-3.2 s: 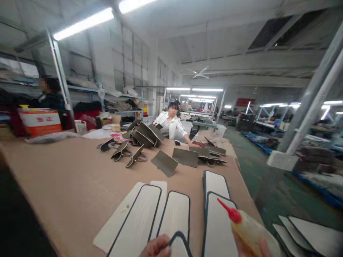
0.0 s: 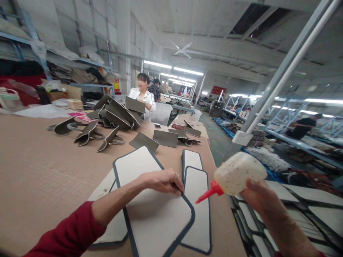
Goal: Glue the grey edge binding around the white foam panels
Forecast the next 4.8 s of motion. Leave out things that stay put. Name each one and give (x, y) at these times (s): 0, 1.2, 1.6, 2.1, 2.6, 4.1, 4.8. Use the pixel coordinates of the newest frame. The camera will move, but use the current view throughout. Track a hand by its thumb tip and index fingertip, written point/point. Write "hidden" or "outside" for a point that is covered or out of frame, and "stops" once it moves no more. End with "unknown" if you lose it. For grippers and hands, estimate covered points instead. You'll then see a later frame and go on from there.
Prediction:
glue bottle with red nozzle: (237, 175) (225, 175) (221, 174) (221, 174) (226, 175) (224, 176) (230, 174)
white foam panel with grey binding: (152, 202) (157, 213) (156, 212) (155, 207) (155, 207) (151, 208) (149, 207)
left hand: (181, 197)/(183, 201) (186, 209)/(189, 211) (185, 209)/(188, 210) (183, 206)/(188, 208) (182, 203)/(187, 205) (180, 206)/(186, 208) (182, 206)/(183, 205)
right hand: (246, 176)/(234, 159) (233, 174)/(220, 158) (228, 172)/(216, 160) (228, 171)/(218, 161) (232, 175)/(222, 164) (233, 177)/(218, 158) (236, 177)/(224, 158)

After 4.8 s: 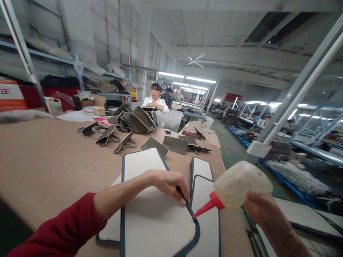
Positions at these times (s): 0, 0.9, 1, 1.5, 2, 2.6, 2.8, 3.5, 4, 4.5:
glue bottle with red nozzle: (240, 186) (243, 190) (246, 193) (246, 195) (244, 200) (238, 195) (236, 196) (226, 179) (226, 185) (228, 190)
white foam panel with grey binding: (155, 208) (151, 200) (151, 199) (149, 198) (150, 198) (152, 194) (152, 191) (148, 187) (147, 183) (146, 183)
left hand: (187, 212)/(188, 212) (181, 194)/(182, 197) (181, 191)/(180, 194) (180, 182)/(177, 185) (181, 179)/(175, 182) (182, 176)/(177, 178) (181, 173)/(176, 176) (176, 169)/(172, 172) (174, 167)/(171, 170) (173, 163)/(171, 167)
right hand: (246, 188)/(233, 168) (247, 192)/(236, 172) (248, 195)/(242, 174) (244, 200)/(251, 185) (247, 201)/(248, 188) (240, 198)/(240, 181) (240, 199)/(237, 181) (228, 181)/(231, 169) (227, 188)/(225, 173) (231, 191)/(233, 175)

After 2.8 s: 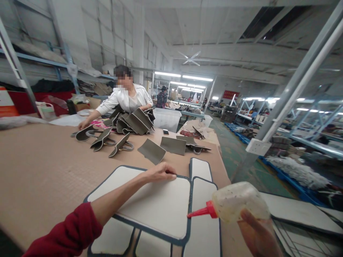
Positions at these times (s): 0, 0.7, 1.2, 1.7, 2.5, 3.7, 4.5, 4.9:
glue bottle with red nozzle: (236, 203) (224, 183) (224, 190) (227, 195) (238, 199) (239, 191) (238, 199) (239, 207)
white foam panel with grey binding: (145, 200) (141, 195) (140, 191) (139, 191) (149, 197) (153, 205) (156, 207) (162, 205)
left hand: (177, 178)/(171, 181) (171, 174)/(167, 177) (169, 171)/(166, 175) (168, 167)/(166, 171) (166, 162)/(166, 166) (168, 167)/(164, 170) (172, 166)/(167, 168) (174, 163)/(171, 165)
right hand: (240, 206)/(236, 185) (226, 186)/(230, 171) (226, 193)/(224, 176) (230, 198)/(232, 178) (235, 202)/(245, 191) (240, 192)/(248, 183) (235, 204)/(244, 190) (236, 210)/(244, 196)

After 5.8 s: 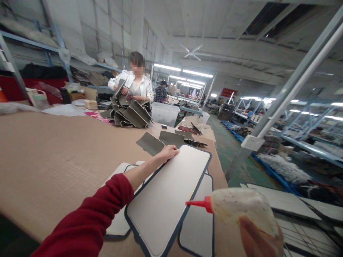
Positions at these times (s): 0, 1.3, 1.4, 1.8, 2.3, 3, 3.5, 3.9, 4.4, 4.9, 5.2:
glue bottle with red nozzle: (240, 209) outside outside (279, 207) (262, 228) (280, 233) (247, 238) (251, 237) (251, 238) outside outside
white foam panel with grey binding: (171, 193) (196, 198) (195, 195) (193, 200) (185, 192) (196, 201) (203, 207) (209, 219) (210, 221) (195, 230) (194, 239)
left hand: (181, 151)/(178, 153) (193, 155)/(193, 158) (192, 153)/(191, 157) (191, 156)/(190, 157) (184, 151)/(182, 154) unknown
right hand: (236, 213)/(246, 196) outside/(283, 240) outside/(279, 238) (283, 212)/(289, 200) (264, 234)/(267, 212) (285, 242)/(267, 225) (258, 241)/(245, 233) (261, 237)/(252, 231) (259, 246)/(251, 235) outside outside

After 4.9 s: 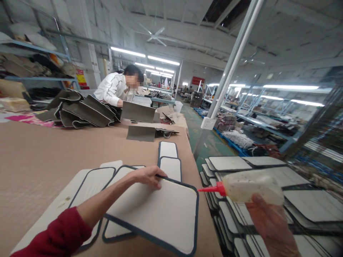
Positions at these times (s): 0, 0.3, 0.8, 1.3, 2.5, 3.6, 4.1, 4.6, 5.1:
glue bottle with red nozzle: (248, 188) (248, 191) hidden hidden (247, 194) (252, 205) (250, 203) (247, 201) (246, 199)
white foam panel with grey binding: (153, 211) (147, 219) (141, 234) (140, 239) hidden (145, 213) (142, 206) (142, 196) (147, 199)
left hand: (158, 189)/(167, 185) (155, 194)/(163, 189) (154, 206)/(164, 198) (152, 210)/(164, 200) unknown
right hand: (252, 189)/(253, 173) (252, 195)/(247, 179) unknown

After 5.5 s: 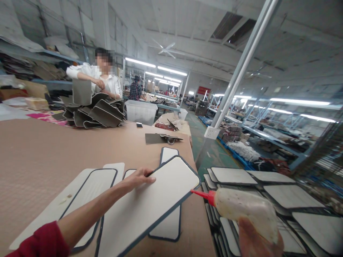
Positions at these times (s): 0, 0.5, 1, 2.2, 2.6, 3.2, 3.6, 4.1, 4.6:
glue bottle with red nozzle: (243, 210) (238, 209) (237, 215) hidden (233, 218) (233, 194) (226, 201) (214, 215) (221, 195)
white foam panel with grey binding: (148, 203) (150, 204) (155, 202) (164, 188) (163, 183) (167, 188) (169, 186) (168, 182) (165, 181)
left hand: (158, 181)/(157, 182) (160, 182)/(158, 182) (163, 178)/(161, 179) (168, 166)/(165, 167) (164, 161)/(163, 163) (169, 162)/(170, 164) (170, 162)/(170, 163) (168, 161)/(168, 162) (163, 160)/(164, 161)
right hand: (237, 215)/(252, 202) (232, 215)/(246, 202) (229, 222)/(243, 215) unknown

